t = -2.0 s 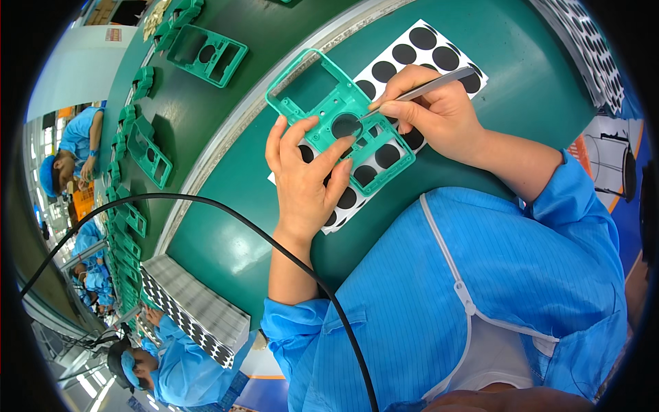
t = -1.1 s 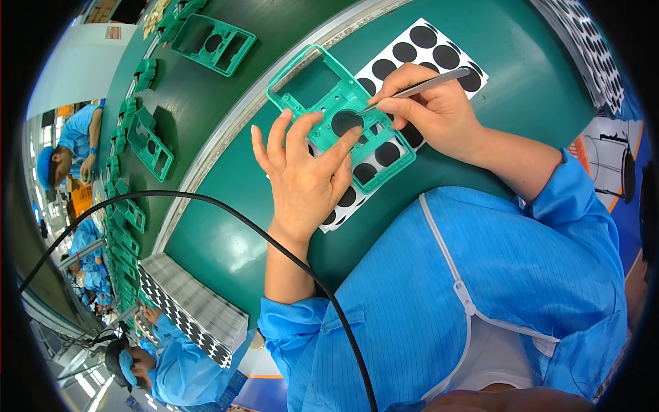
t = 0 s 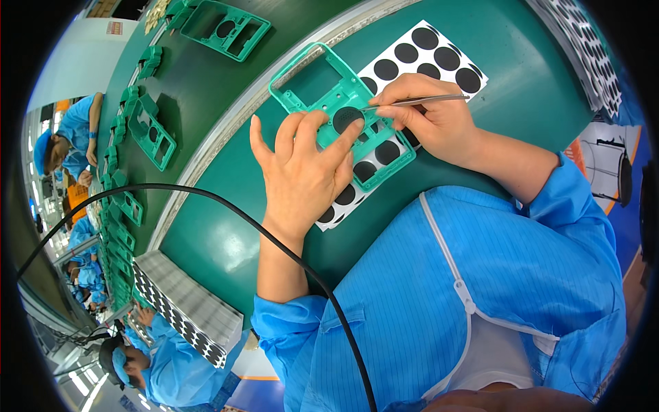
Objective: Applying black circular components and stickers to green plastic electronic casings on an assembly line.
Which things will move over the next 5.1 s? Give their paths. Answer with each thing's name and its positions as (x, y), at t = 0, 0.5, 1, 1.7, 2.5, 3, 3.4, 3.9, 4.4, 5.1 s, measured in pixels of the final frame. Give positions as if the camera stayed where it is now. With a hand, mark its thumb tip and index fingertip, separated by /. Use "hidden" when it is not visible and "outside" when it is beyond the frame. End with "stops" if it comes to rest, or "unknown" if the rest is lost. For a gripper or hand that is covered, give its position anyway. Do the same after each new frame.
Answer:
metal tweezers: (416, 101) (425, 126) (422, 129) (409, 149) (447, 103) (436, 23) (448, 66) (440, 90) (438, 97) (451, 66)
green plastic casing: (343, 115) (345, 115) (347, 111) (339, 118) (259, 94) (197, 66) stops
white sheet of black round stickers: (379, 125) (379, 125) (379, 125) (379, 125) (379, 125) (379, 125) (372, 112) (368, 120) (345, 146) (345, 146)
thin black adhesive ring: hidden hidden hidden hidden hidden hidden hidden hidden (389, 148) (407, 102)
left hand: (342, 153)/(358, 129) (340, 152)/(359, 126) (339, 149)/(360, 127) (341, 151)/(312, 112) (236, 111)/(233, 95) (371, 124)/(360, 86) (398, 155)/(388, 116) (404, 176)/(399, 136) (393, 175)/(373, 134) (196, 174)/(176, 172)
right hand: (384, 110)/(377, 107) (386, 126)/(385, 119) (384, 130)/(383, 121) (390, 137)/(379, 140) (403, 95)/(403, 82) (416, 36)/(418, 40) (428, 85)/(430, 85) (418, 111)/(419, 110) (418, 118)/(419, 119) (439, 65)/(443, 67)

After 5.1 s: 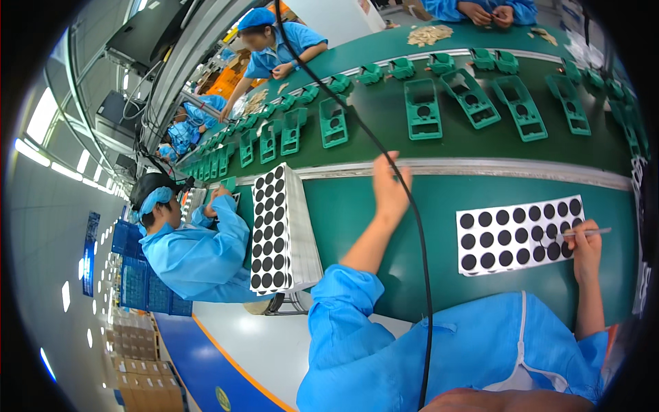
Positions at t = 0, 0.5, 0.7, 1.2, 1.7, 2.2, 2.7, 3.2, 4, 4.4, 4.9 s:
metal tweezers: (582, 233) (589, 233) (590, 229) (585, 231) (579, 223) (535, 233) (519, 236) (517, 236) stops
green plastic casing: (291, 132) (291, 132) (294, 134) (289, 129) (459, 211) (483, 222) stops
thin black adhesive ring: (549, 240) hidden hidden hidden (550, 227) (485, 224) (472, 230) stops
left hand: (406, 169)/(393, 152) (309, 150)/(294, 147) (310, 149)/(299, 146) (321, 137)/(294, 138) (471, 253)/(453, 214) (461, 245)/(464, 212) (463, 246)/(462, 220) (460, 248)/(464, 232) (461, 249)/(468, 238) (462, 249)/(470, 238) (461, 248)/(473, 237)
right hand: (577, 228)/(578, 231) (591, 230)/(591, 232) (592, 227)/(592, 228) (586, 228)/(586, 230) (577, 220)/(577, 221) (524, 228)/(521, 227) (504, 230)/(502, 231) (501, 231)/(500, 232) (497, 233)/(497, 232) stops

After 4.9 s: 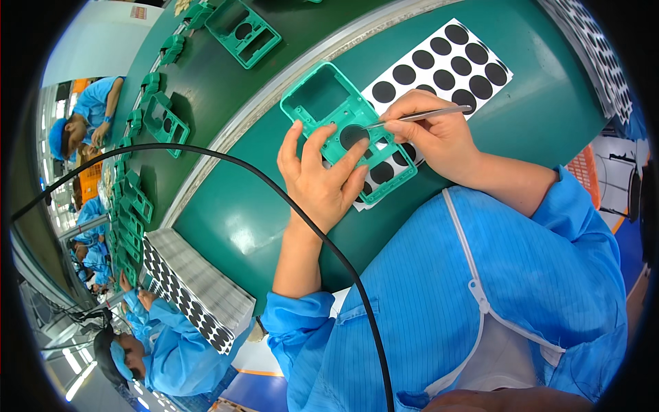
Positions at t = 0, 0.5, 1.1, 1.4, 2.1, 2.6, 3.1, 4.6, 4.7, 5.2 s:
metal tweezers: (420, 116) (428, 135) (430, 146) (427, 154) (447, 99) (478, 65) (478, 64) (503, 48) (495, 38) (478, 35)
green plastic casing: (349, 132) (355, 127) (360, 121) (362, 120) (331, 135) (205, 89) (214, 80) stops
thin black adhesive ring: hidden hidden hidden hidden hidden hidden (466, 97) (453, 80) (452, 57) (425, 55)
left hand: (359, 167)/(362, 145) (363, 167)/(365, 147) (364, 166)/(366, 144) (364, 166)/(364, 142) (316, 161)/(311, 138) (217, 79)/(200, 67) (446, 152)/(442, 109) (431, 144)/(405, 96) (427, 140)/(394, 94) (178, 173)/(165, 178)
right hand: (391, 126)/(391, 126) (395, 141)/(392, 133) (397, 143)/(390, 136) (397, 145)/(388, 142) (425, 103)/(419, 100) (458, 77)/(459, 77) (461, 72)/(461, 73) (499, 45)/(495, 50) (497, 35)/(493, 37) (469, 31)/(469, 34)

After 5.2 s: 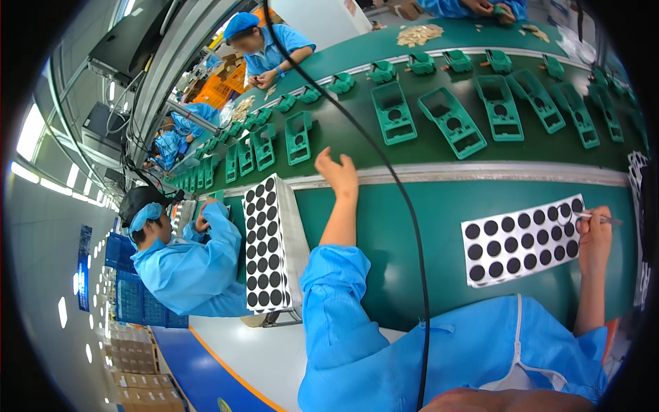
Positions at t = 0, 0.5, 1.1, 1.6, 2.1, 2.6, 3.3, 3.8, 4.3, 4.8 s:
metal tweezers: (597, 217) (586, 224) (583, 222) (572, 224) (549, 231) (495, 240) (489, 243) (488, 242) (488, 244) (487, 249)
green plastic casing: (265, 147) (265, 147) (277, 143) (334, 125) (442, 233) stops
thin black adhesive ring: (563, 214) (567, 229) (558, 229) (551, 229) (506, 234) (445, 241) stops
left hand: (343, 157)/(328, 150) (310, 142)/(293, 144) (290, 148)/(265, 155) (368, 151)/(333, 139) (447, 286)/(428, 246) (435, 266)/(431, 237) (433, 268)/(436, 247) (432, 269)/(438, 252) (432, 268)/(442, 253) (433, 265)/(447, 251)
right hand: (594, 213)/(593, 214) (590, 220)/(588, 221) (586, 220)/(586, 218) (577, 219)/(576, 221) (541, 229)/(540, 227) (478, 239)/(476, 237) (474, 243)/(471, 241) (472, 242)/(468, 241) stops

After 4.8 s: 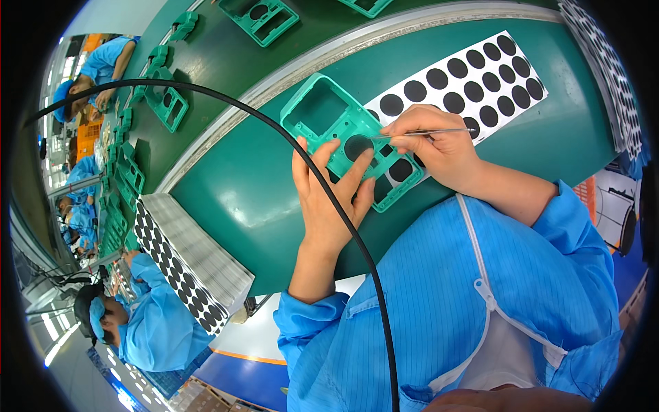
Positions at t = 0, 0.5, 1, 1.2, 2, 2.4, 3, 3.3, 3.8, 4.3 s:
metal tweezers: (426, 132) (427, 154) (417, 166) (478, 126) (539, 79) (537, 104) (534, 104) (529, 107) (524, 109) (535, 83)
green plastic casing: (353, 142) (351, 143) (348, 139) (345, 143) (231, 53) stops
thin black adhesive ring: hidden hidden hidden hidden (531, 110) (531, 110) (531, 110) (519, 115) (511, 121) (492, 92)
left hand: (363, 181)/(371, 156) (360, 180)/(367, 154) (359, 177)/(363, 147) (333, 166)/(315, 137) (482, 139)/(493, 102) (476, 151)/(487, 123) unknown
right hand: (396, 138)/(393, 136) (395, 151)/(393, 147) (396, 153)/(386, 150) (431, 120)/(423, 109) (524, 76)/(521, 75) (518, 107)/(517, 107) (515, 106)/(515, 107) (511, 110)/(509, 112) (506, 112)/(506, 115) (531, 79)/(530, 80)

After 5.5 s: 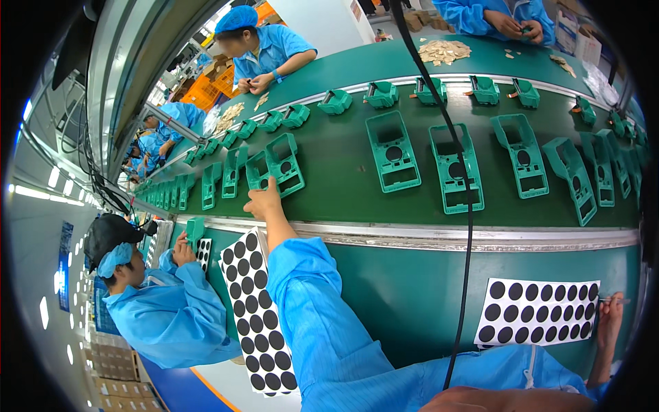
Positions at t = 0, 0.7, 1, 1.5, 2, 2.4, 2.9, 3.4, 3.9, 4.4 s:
metal tweezers: (613, 300) (609, 300) (595, 320) (553, 336) (547, 337) (548, 337) (550, 335) (549, 335) (549, 333) hidden
green plastic casing: (284, 166) (448, 214) (514, 313) (515, 324) (510, 323) (510, 322) (512, 320) stops
green plastic casing: (257, 173) (291, 146) stops
thin black adhesive ring: hidden hidden (579, 333) (540, 345) (535, 343) (536, 344) (542, 339) (542, 340) (544, 337) hidden
left hand: (275, 177)/(257, 191) (439, 239)/(434, 218) (497, 334)/(489, 300) (488, 347)/(499, 319) (484, 345)/(496, 320) (480, 344)/(497, 321) (483, 344)/(499, 329) (483, 345)/(498, 329) (485, 344)/(500, 330) (485, 345)/(502, 332)
right hand: (615, 297)/(613, 297) (611, 300)/(610, 301) (588, 316)/(587, 314) (542, 332)/(542, 330) (535, 333)/(534, 331) stops

